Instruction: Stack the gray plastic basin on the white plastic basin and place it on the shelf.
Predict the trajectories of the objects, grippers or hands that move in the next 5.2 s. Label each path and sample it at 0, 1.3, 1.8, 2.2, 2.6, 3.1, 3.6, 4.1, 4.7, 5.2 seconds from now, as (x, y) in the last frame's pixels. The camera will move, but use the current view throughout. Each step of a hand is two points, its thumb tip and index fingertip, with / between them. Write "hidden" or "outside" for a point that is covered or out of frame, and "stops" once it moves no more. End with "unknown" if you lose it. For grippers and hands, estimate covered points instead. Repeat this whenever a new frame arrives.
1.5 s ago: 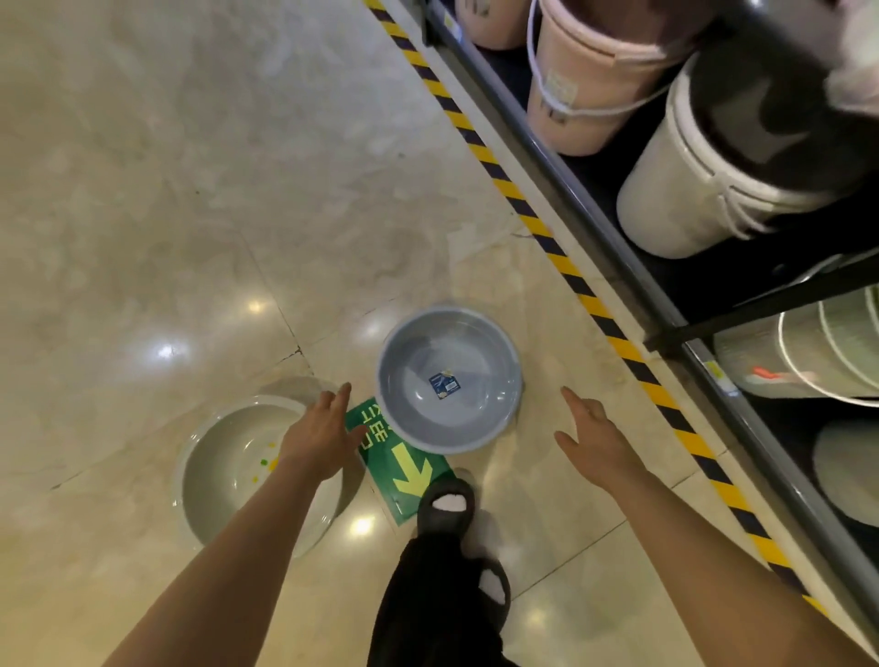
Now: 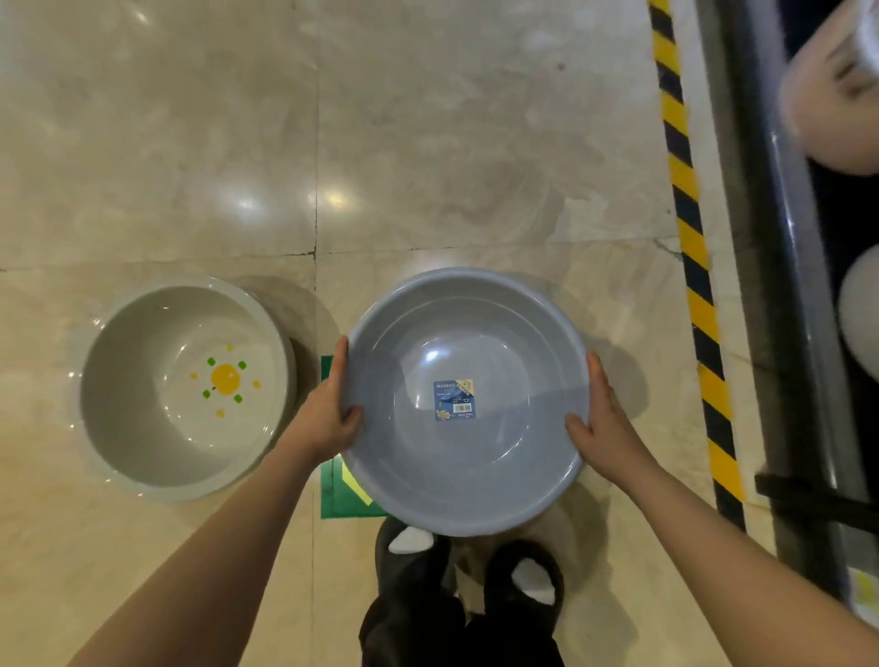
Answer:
gray plastic basin stack: (464, 402) (58, 383) (144, 387) (143, 394) (152, 392) (68, 398) hidden hidden hidden hidden
left hand: (360, 410)/(338, 336) outside (62, 402)/(28, 342) (44, 389)/(12, 343) (58, 386)/(30, 340) outside unknown
right hand: (564, 411)/(591, 347) (187, 392)/(192, 310) (223, 394)/(242, 338) (209, 384)/(257, 339) (219, 372)/(247, 333) (152, 374)/(180, 330) unknown

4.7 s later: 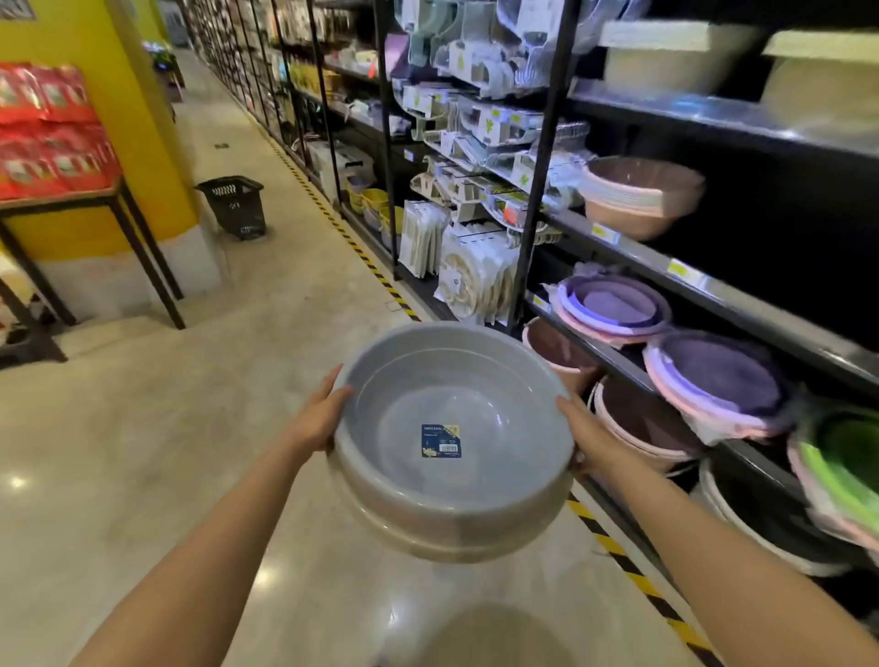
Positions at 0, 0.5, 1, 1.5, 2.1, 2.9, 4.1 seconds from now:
gray plastic basin stack: (455, 424) (527, 319) (652, 293) (747, 228) (766, 219) (773, 207) (783, 206)
white plastic basin: (450, 540) (486, 396) (598, 354) (691, 288) (711, 272) (728, 253) (745, 251)
left hand: (349, 384)/(346, 363) (456, 261)/(465, 248) (586, 241)/(605, 230) (676, 184)/(697, 174) (698, 172)/(703, 164) (721, 177)/(720, 174) (730, 215)/(724, 212)
right hand: (556, 395)/(553, 383) (622, 323)/(632, 322) (761, 296)/(763, 301) (876, 234)/(855, 235) (874, 225)/outside (856, 212)/outside (814, 240)/(844, 237)

